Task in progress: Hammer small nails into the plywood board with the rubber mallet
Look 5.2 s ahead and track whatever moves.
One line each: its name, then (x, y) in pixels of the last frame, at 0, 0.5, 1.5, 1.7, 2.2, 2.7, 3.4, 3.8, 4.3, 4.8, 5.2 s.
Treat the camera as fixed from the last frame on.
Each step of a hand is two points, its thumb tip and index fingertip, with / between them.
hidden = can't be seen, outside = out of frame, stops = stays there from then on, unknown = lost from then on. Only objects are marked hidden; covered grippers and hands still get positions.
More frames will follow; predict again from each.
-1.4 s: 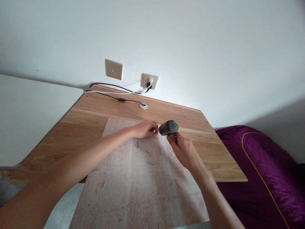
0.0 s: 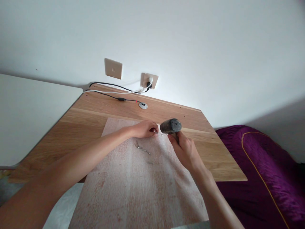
dark rubber mallet: (171, 127) (171, 133) (169, 140) stops
small metal nail: hidden hidden (141, 144) (143, 135) (151, 128) (150, 131) stops
left hand: (155, 134)/(156, 136) (157, 139)/(157, 132) (136, 144)/(139, 145) (139, 137)/(142, 137) (151, 128)/(152, 128) (150, 132)/(149, 133) stops
right hand: (170, 135)/(171, 139) (171, 142)/(171, 146) (171, 149)/(169, 151) (170, 149)/(169, 151) (171, 149)/(169, 152) stops

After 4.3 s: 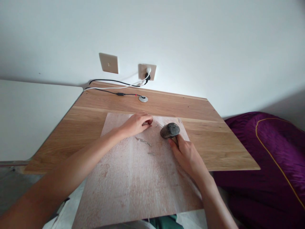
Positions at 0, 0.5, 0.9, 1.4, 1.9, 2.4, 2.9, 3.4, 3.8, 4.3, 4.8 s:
dark rubber mallet: (170, 131) (170, 131) (170, 131) (170, 131) (170, 131) (165, 118) (162, 120) (158, 120) (157, 119) (157, 123) (158, 120)
left hand: (149, 125)/(149, 127) (148, 125)/(150, 127) (149, 125)/(149, 127) (148, 125)/(149, 127) (149, 125)/(149, 127) (148, 126)/(152, 119) (148, 125)/(153, 118) (146, 125)/(155, 117) (145, 124)/(153, 118) (146, 125)/(154, 117) (145, 124)/(155, 114)
right hand: (171, 140)/(172, 144) (171, 140)/(172, 144) (171, 141)/(172, 144) (171, 140)/(172, 144) (171, 140)/(171, 145) (165, 127)/(165, 130) (163, 129)/(163, 131) (160, 128)/(160, 131) stops

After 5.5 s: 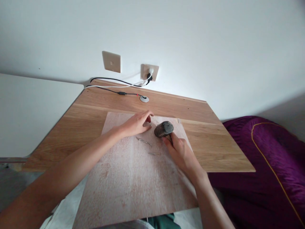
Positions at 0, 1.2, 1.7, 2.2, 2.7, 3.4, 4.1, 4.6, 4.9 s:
small metal nail: hidden (139, 139) (140, 141) (141, 118) (143, 121) (145, 124) stops
left hand: (149, 126)/(153, 118) (149, 125)/(153, 121) (137, 142)/(144, 145) (137, 121)/(142, 120) (141, 123)/(145, 123) (143, 125)/(148, 124) (142, 126)/(147, 122) (141, 126)/(141, 125) (141, 126)/(141, 125)

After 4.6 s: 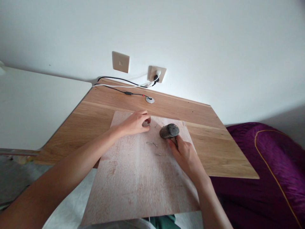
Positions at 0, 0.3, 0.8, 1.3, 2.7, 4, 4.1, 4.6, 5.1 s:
dark rubber mallet: (170, 131) (169, 131) (169, 131) (169, 131) (165, 120) (158, 122) (161, 120) (166, 116) (162, 117)
right hand: (170, 140)/(171, 144) (170, 141)/(170, 144) (170, 141)/(170, 144) (169, 141)/(170, 144) (166, 134)/(165, 132) (162, 133)/(161, 133) (163, 131)/(162, 131) (166, 128)/(165, 129) (163, 131)/(163, 132)

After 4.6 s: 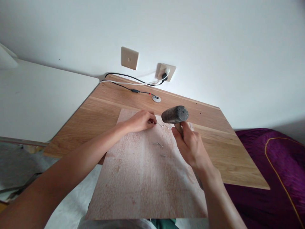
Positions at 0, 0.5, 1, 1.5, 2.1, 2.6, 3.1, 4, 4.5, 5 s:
dark rubber mallet: (175, 115) (170, 117) (166, 121) (167, 116) (171, 113) (183, 129) (179, 133) stops
small metal nail: hidden hidden hidden hidden hidden hidden (156, 145) (152, 121) stops
left hand: (152, 124)/(155, 126) (152, 123)/(155, 126) (153, 123)/(155, 126) (153, 124)/(155, 123) (154, 127)/(156, 121) (156, 136)/(151, 133) (152, 147)/(154, 146) (152, 122)/(150, 122) stops
right hand: (174, 129)/(173, 129) (171, 131)/(170, 132) (169, 134)/(168, 134) (170, 129)/(169, 130) (170, 127)/(168, 126) (183, 141)/(182, 142) (180, 145)/(178, 146) stops

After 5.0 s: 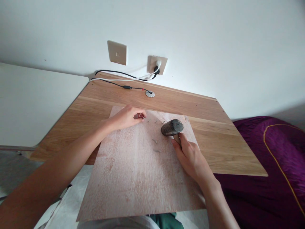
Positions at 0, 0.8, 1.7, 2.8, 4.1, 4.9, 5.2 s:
dark rubber mallet: (172, 128) (152, 111) (149, 113) (162, 116) (169, 128) stops
small metal nail: (155, 141) (155, 141) (155, 141) (155, 141) (138, 116) stops
left hand: (143, 120)/(144, 120) (142, 123)/(146, 115) (142, 121)/(149, 113) (145, 128)/(150, 106) (137, 117)/(138, 117) (137, 119)/(139, 119) (136, 119)/(139, 117)
right hand: (175, 140)/(173, 140) (154, 124)/(154, 126) (154, 126)/(153, 127) (163, 130)/(162, 130) (171, 140)/(170, 139) stops

